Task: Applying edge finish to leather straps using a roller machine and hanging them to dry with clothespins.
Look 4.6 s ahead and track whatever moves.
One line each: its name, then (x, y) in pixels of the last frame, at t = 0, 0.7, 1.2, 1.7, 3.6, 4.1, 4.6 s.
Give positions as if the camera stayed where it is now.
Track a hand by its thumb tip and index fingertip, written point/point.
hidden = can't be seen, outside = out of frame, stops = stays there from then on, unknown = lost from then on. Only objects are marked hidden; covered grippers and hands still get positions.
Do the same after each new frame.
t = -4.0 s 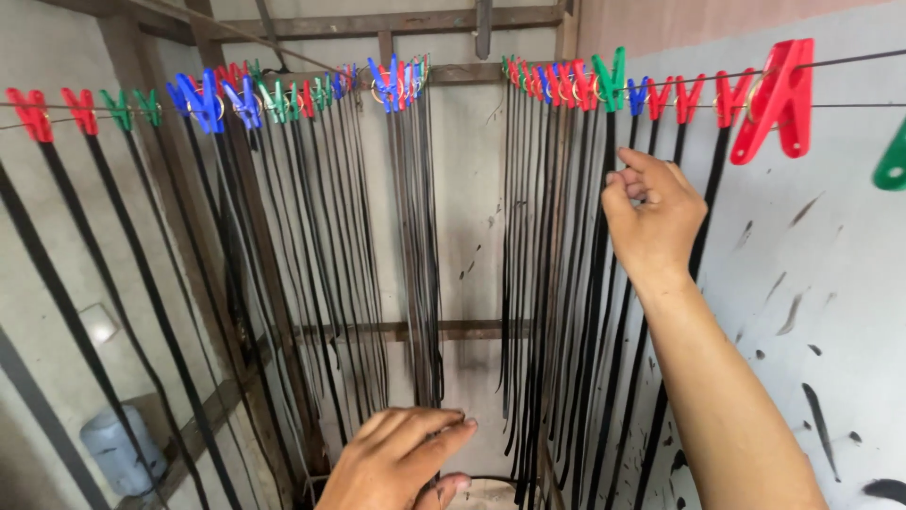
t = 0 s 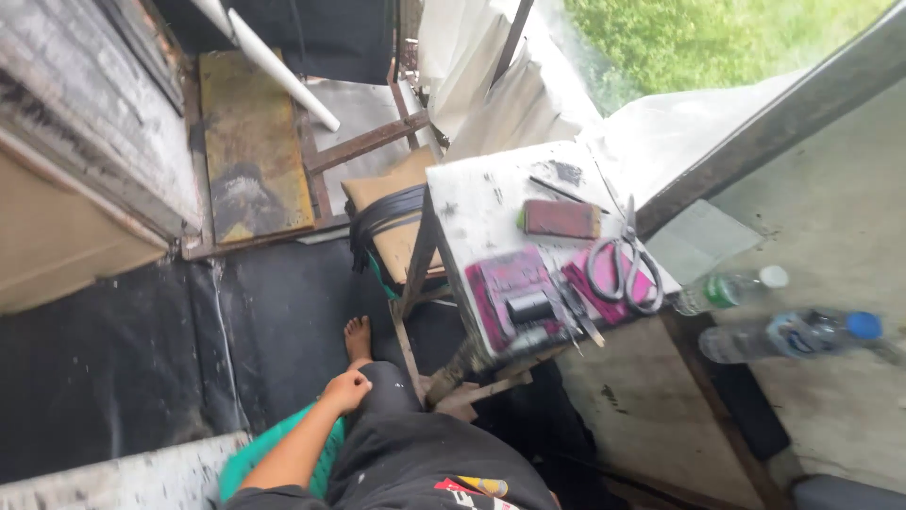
black leather strap: hidden hidden (422, 209) (406, 220) (438, 321) (404, 296) (414, 399)
left hand: (369, 387)/(369, 390) (389, 233)/(389, 227) (397, 228)/(395, 219) (400, 232)/(399, 231) (352, 194)/(362, 186) (344, 179)/(350, 169) (322, 224)/(306, 214)

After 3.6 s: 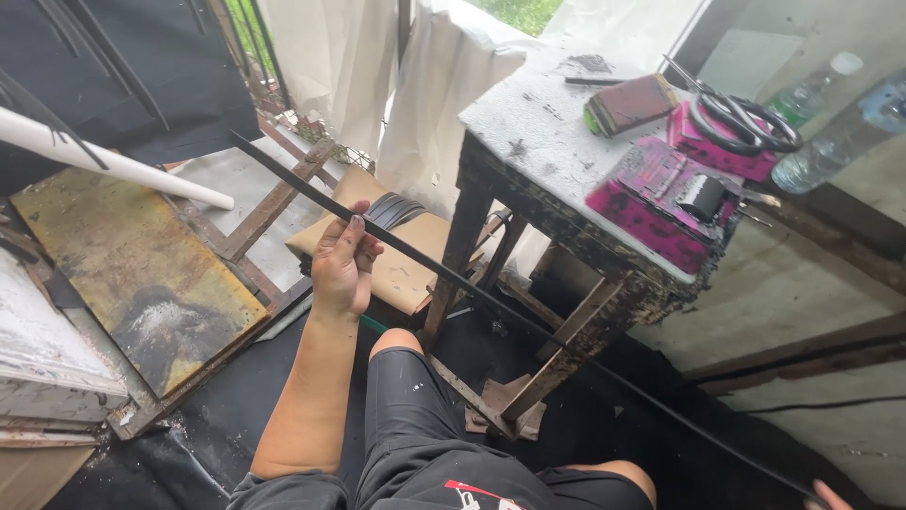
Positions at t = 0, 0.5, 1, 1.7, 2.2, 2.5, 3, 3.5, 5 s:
black leather strap: (524, 320) (480, 312) (561, 424) (685, 398) (621, 229) (604, 167) (594, 129) (583, 106) (540, 7)
left hand: (357, 220)/(362, 204) (328, 211)/(328, 196) (304, 295)/(276, 295) (612, 414)/(632, 396) (531, 268)/(550, 228) (554, 200)/(571, 152) (555, 151)/(584, 97) (545, 125)/(575, 71) outside

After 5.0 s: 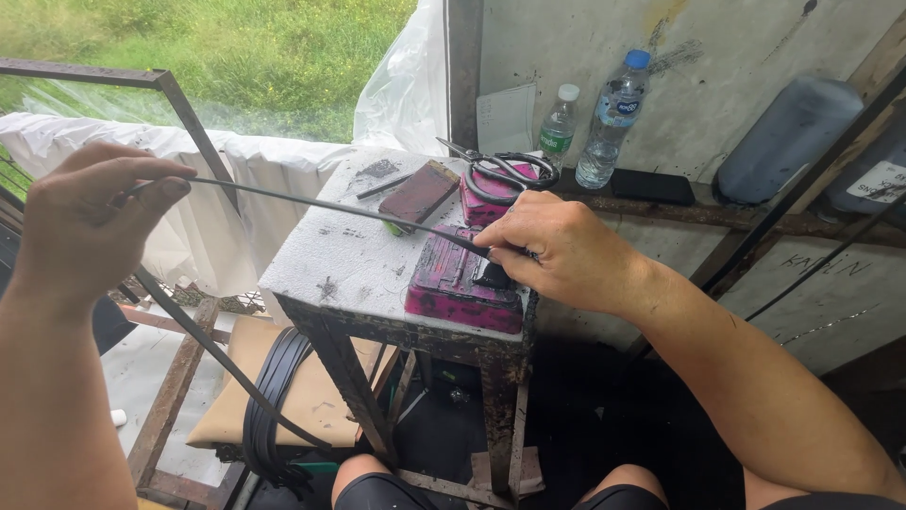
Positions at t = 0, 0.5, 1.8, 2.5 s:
black leather strap: (262, 193) (306, 233) (310, 241) (311, 249)
left hand: (184, 185)/(183, 170) (262, 209)/(272, 190) (471, 255)/(472, 247) (475, 259)/(481, 250)
right hand: (490, 253)/(476, 243) (486, 256)/(470, 253) (551, 258)/(538, 266) (643, 270)/(629, 274)

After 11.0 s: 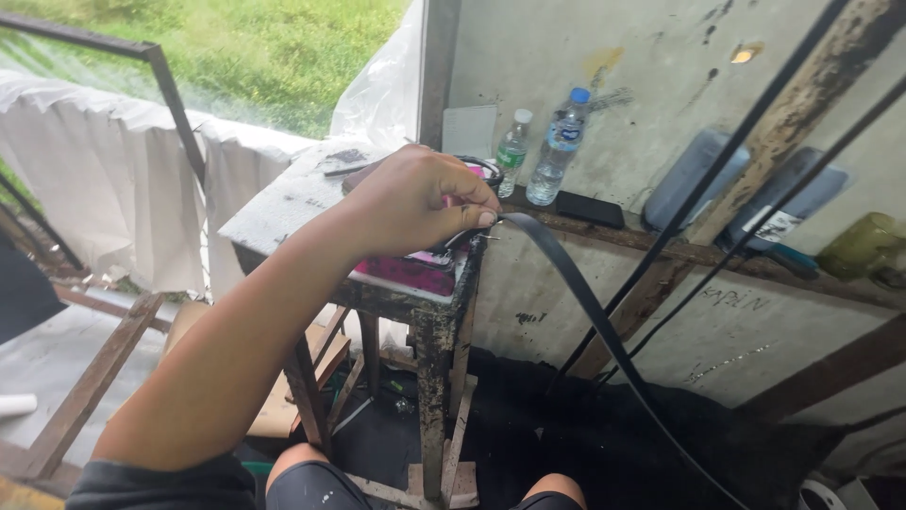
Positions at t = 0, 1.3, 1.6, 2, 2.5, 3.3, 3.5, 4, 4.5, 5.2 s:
black leather strap: (612, 340) (659, 447) (753, 468) outside outside outside outside hidden hidden hidden
left hand: (494, 219)/(493, 214) (728, 207)/(732, 210) outside outside outside unknown

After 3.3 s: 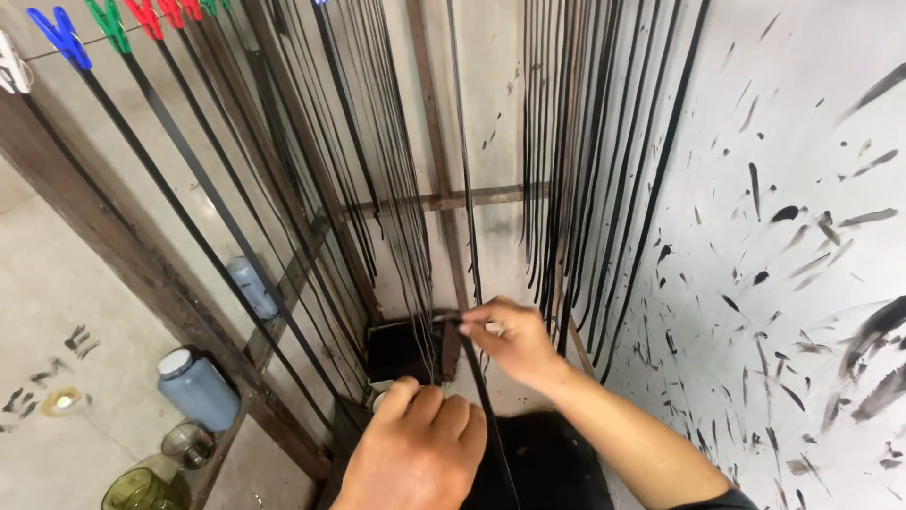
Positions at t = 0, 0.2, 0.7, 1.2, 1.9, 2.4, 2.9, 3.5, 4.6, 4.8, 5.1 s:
black leather strap: (495, 439) (490, 396) (492, 326) (533, 270) (642, 196) (652, 178) (656, 167) (653, 145) (644, 132) (639, 136) (626, 130)
left hand: (460, 411)/(455, 436) (462, 410)/(432, 432) (417, 324)/(396, 328) (460, 249)/(442, 251) (704, 4)/outside outside outside outside outside (547, 29)/outside (504, 147)/(524, 136)
right hand: (464, 329)/(459, 320) (481, 293)/(475, 286) (519, 217)/(520, 206) (568, 162)/(573, 154) (682, 87)/(688, 78) (693, 66)/(700, 57) (690, 27)/(694, 17) outside (681, 2)/outside (673, 6)/outside (658, 9)/outside

